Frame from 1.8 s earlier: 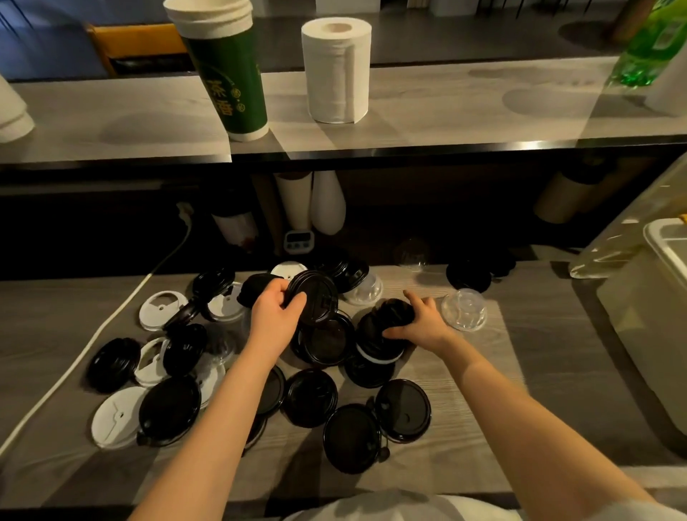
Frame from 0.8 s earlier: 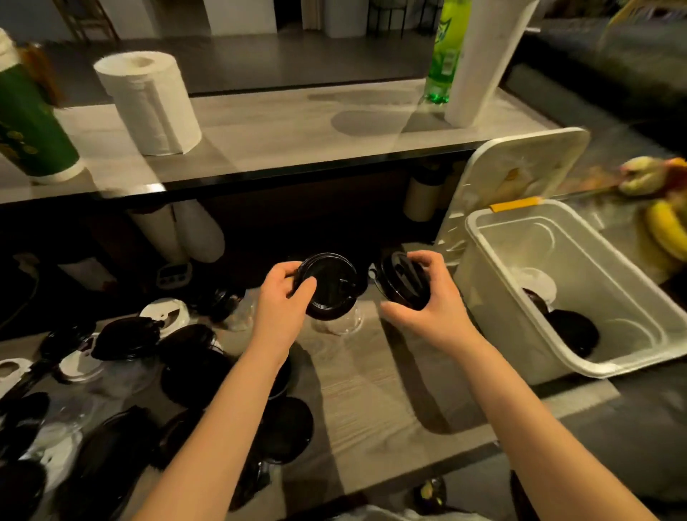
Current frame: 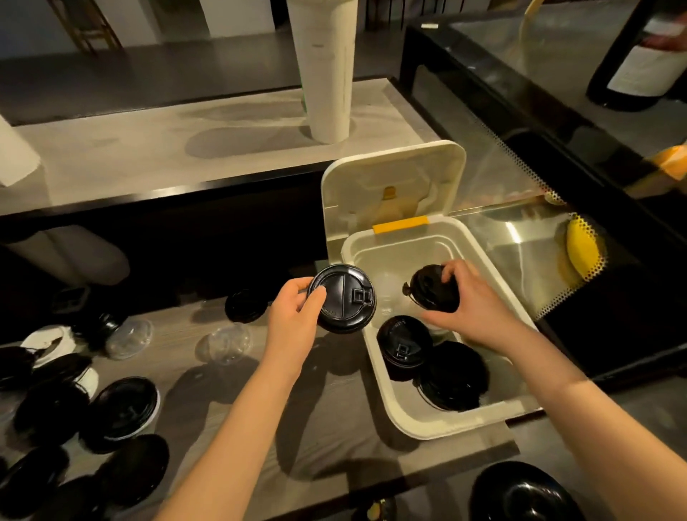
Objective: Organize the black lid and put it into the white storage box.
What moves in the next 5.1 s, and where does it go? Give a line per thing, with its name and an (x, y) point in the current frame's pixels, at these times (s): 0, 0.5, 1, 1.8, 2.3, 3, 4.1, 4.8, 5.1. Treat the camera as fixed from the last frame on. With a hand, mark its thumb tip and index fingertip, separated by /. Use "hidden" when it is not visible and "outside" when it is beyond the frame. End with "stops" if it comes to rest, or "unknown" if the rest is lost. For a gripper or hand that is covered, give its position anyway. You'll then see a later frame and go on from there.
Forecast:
black sip lid: (341, 298) (375, 302) (380, 295) (397, 337) (401, 343) (405, 331) stops
black lid with stopper: (434, 288) (449, 369) (452, 376) stops
clear plastic lid: (229, 343) (229, 343) (229, 343) (229, 343) (229, 343) (229, 343) (230, 341) (236, 328) (226, 320)
clear plastic lid: (190, 291) (190, 291) (190, 291) (190, 291) (190, 291) (190, 291) (190, 291) (199, 319) (197, 324)
left hand: (320, 288)/(322, 280) (353, 289)/(355, 283) (360, 281)/(359, 276) (372, 310)/(364, 276) (363, 306)/(355, 273) (158, 362)/(148, 339) (199, 323)/(193, 287) (196, 330)/(187, 287) (191, 334)/(189, 302)
right hand: (418, 313)/(442, 284) (451, 395)/(442, 348) (442, 348)/(443, 335) (403, 362)/(397, 325) (389, 347)/(395, 323) (220, 351)/(221, 329) (215, 347)/(225, 317) (218, 336)/(241, 301) (205, 331)/(228, 298)

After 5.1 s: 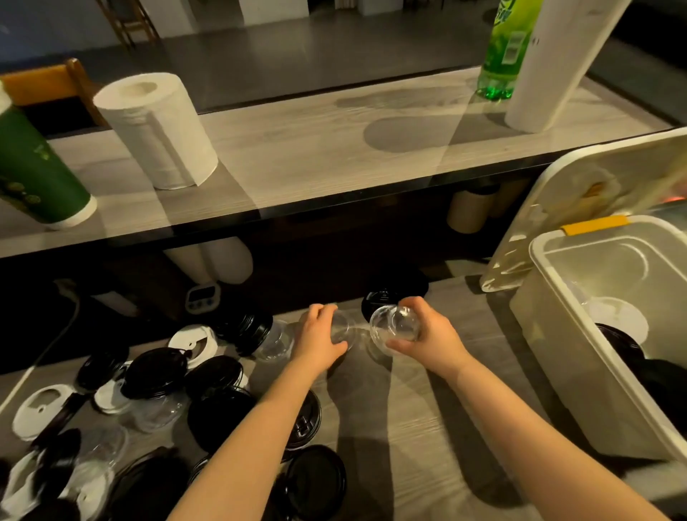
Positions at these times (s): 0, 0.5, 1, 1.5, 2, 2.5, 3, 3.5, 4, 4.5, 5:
clear plastic lid: (394, 328) (312, 323) (251, 385) (233, 428) (217, 456) (262, 419) (459, 343) (602, 320) (637, 319) (647, 297) (614, 269)
clear plastic lid: (338, 328) (302, 322) (254, 373) (243, 416) (229, 442) (270, 404) (443, 336) (564, 317) (591, 317) (594, 295) (580, 271)
flat black lid with stopper: (315, 481) (315, 481) (315, 481) (315, 481) (308, 487) (354, 425) (573, 338) outside (681, 397) outside outside
left hand: (345, 340)/(336, 305) (329, 345)/(291, 295) (244, 397)/(212, 346) (229, 423)/(220, 399) (217, 450)/(197, 431) (255, 414)/(238, 394) (443, 339)/(422, 324) (580, 313)/(559, 306) (615, 313)/(583, 302) (630, 277)/(565, 269) (596, 291)/(565, 259)
right hand: (383, 340)/(397, 304) (306, 340)/(304, 293) (254, 405)/(236, 334) (261, 460)/(239, 387) outside/(296, 451) (344, 466)/(347, 387) (553, 367)/(568, 290) outside/(672, 293) outside/(633, 357) (682, 345)/(655, 287) (591, 289)/(591, 244)

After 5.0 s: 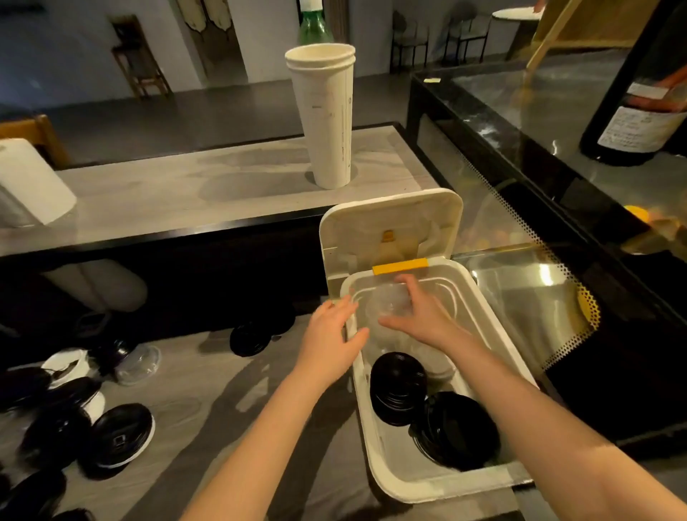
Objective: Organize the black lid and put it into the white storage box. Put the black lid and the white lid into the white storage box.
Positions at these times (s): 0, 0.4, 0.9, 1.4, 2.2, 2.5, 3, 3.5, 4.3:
clear plastic lid: (389, 304) (381, 323) (385, 328) stops
clear plastic lid: (389, 306) (382, 325) hidden hidden hidden hidden hidden hidden hidden
black sip lid: (121, 433) (121, 433) (121, 433) (121, 433) (114, 403) (74, 369) outside outside outside
flat black lid with stopper: (56, 438) (56, 438) (56, 438) (56, 438) (76, 410) outside outside outside outside
left hand: (366, 323)/(354, 294) (366, 343)/(356, 304) (238, 351)/(233, 326) (60, 448)/(58, 419) (53, 433)/(67, 412) (2, 396)/outside outside outside outside
right hand: (377, 322)/(390, 282) (374, 344)/(386, 297) (268, 327)/(269, 306) (129, 435)/(139, 412) (87, 441)/(118, 379) (37, 406)/(83, 336) outside outside/(26, 507) outside

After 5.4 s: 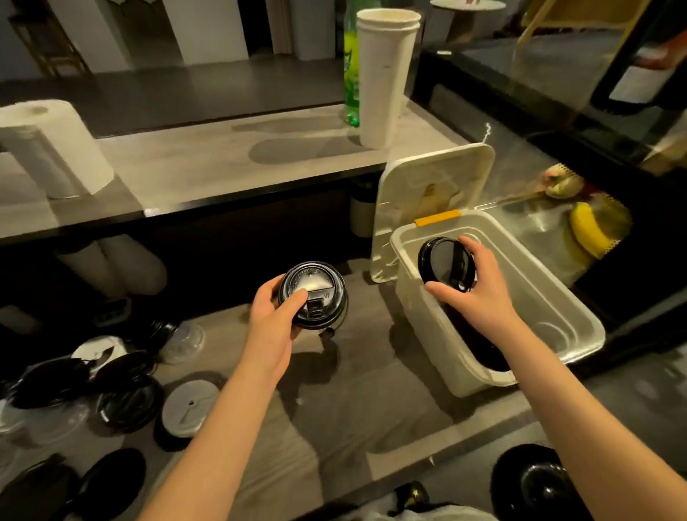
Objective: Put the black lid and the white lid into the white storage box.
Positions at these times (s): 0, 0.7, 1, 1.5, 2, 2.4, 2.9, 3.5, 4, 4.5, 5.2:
black sip lid: (312, 293) (425, 274) (441, 275) (455, 270) (458, 295) (458, 309) stops
flat black lid with stopper: (316, 301) (428, 280) (443, 282) (444, 282) (400, 274) (417, 276) (509, 297) (506, 334) stops
flat black lid with stopper: (447, 265) (507, 336) (524, 337) (524, 337) (524, 337) (524, 337) (524, 337) hidden hidden hidden hidden
white lid: (191, 407) (191, 407) (191, 407) (191, 407) (191, 407) (191, 407) (191, 407) (191, 407) (191, 407) (201, 403) (196, 335)
left hand: (303, 292)/(292, 273) (416, 268)/(402, 254) (435, 269)/(418, 254) (403, 258)/(426, 258) (389, 268)/(375, 255) (406, 269)/(394, 258) (468, 286)/(454, 265) (467, 304)/(454, 289) (327, 312)/(315, 289) (215, 430)/(187, 373) (188, 377)/(152, 318)
right hand: (426, 284)/(454, 236) (519, 364)/(486, 318) (488, 309)/(478, 269) (465, 288)/(446, 237) (453, 306)/(449, 276) (462, 283)/(455, 265) (504, 285)/(494, 271) (487, 300)/(478, 279) (367, 298)/(356, 275) (248, 380)/(250, 358) (193, 330)/(203, 315)

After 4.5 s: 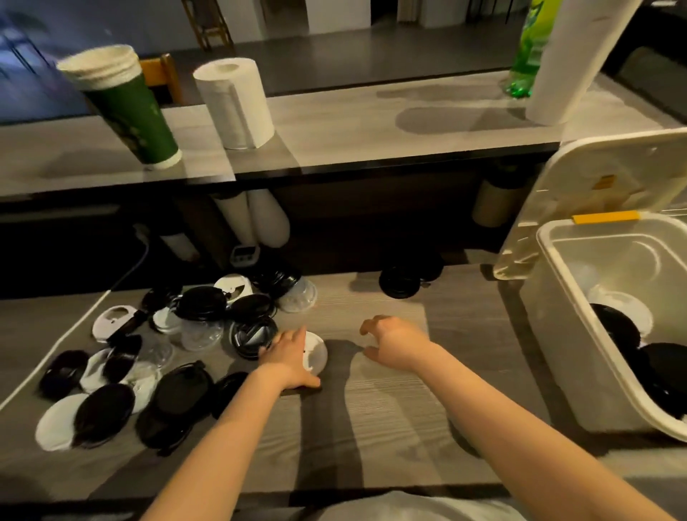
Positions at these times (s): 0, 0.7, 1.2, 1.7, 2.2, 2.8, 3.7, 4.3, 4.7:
white lid: (309, 353) (320, 292) (374, 312) (444, 294) (655, 269) (636, 306) (627, 307) stops
black sip lid: (293, 376) (293, 376) (297, 362) (357, 313) (536, 279) (603, 266) (631, 281) (611, 328) (611, 328)
left hand: (322, 381)/(302, 324) (313, 329)/(289, 268) (309, 371)/(277, 342) (373, 331)/(336, 293) (558, 301)/(518, 244) (627, 288)/(586, 233) (652, 305)/(625, 242) (591, 304)/(565, 264) (459, 309)/(441, 275)
right hand: (360, 346)/(361, 325) (324, 287)/(332, 275) (378, 309)/(386, 296) (450, 292)/(454, 273) (663, 269)/(681, 249) (638, 302)/(607, 282) (638, 271)/(631, 249) (613, 289)/(610, 278) (501, 272)/(490, 254)

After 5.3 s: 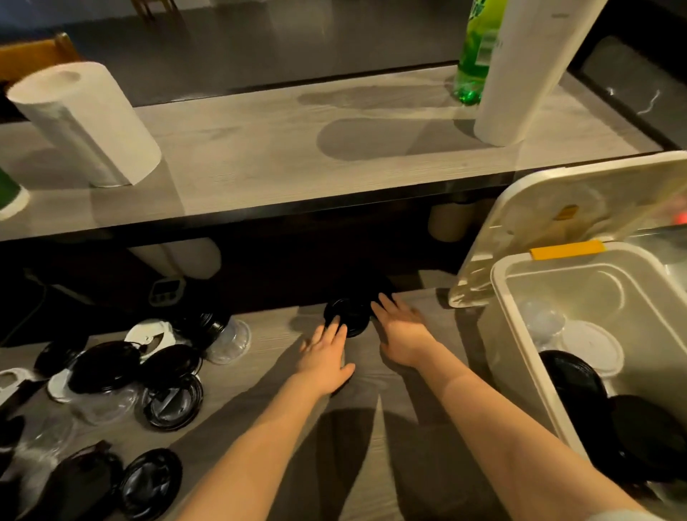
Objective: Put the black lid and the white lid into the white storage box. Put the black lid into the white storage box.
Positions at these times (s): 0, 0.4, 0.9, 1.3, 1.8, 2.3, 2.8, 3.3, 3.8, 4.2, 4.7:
black sip lid: (347, 316) (346, 325) (351, 328) (378, 306) (532, 348) (596, 355) (576, 395) (575, 384) (575, 384) (575, 384) hidden
flat black lid with stopper: (375, 298) (387, 330) (407, 311) (446, 300) (655, 369) (648, 431) (674, 446) (668, 456) (668, 456) hidden hidden
left hand: (353, 359)/(343, 318) (357, 354)/(348, 337) (362, 345)/(340, 298) (396, 331)/(360, 270) (564, 386)/(523, 303) (625, 398)/(590, 303) (590, 427)/(570, 353) (555, 358)/(524, 300) (333, 395)/(302, 350) (176, 425)/(162, 386) (90, 495)/(63, 445)
right hand: (387, 337)/(375, 298) (393, 372)/(396, 349) (405, 317)/(416, 293) (449, 296)/(458, 266) (645, 345)/(637, 321) (630, 400)/(604, 374) (637, 395)/(611, 366) (617, 342)/(601, 311) (393, 378)/(386, 332) (228, 418)/(235, 383) (141, 520)/(121, 465)

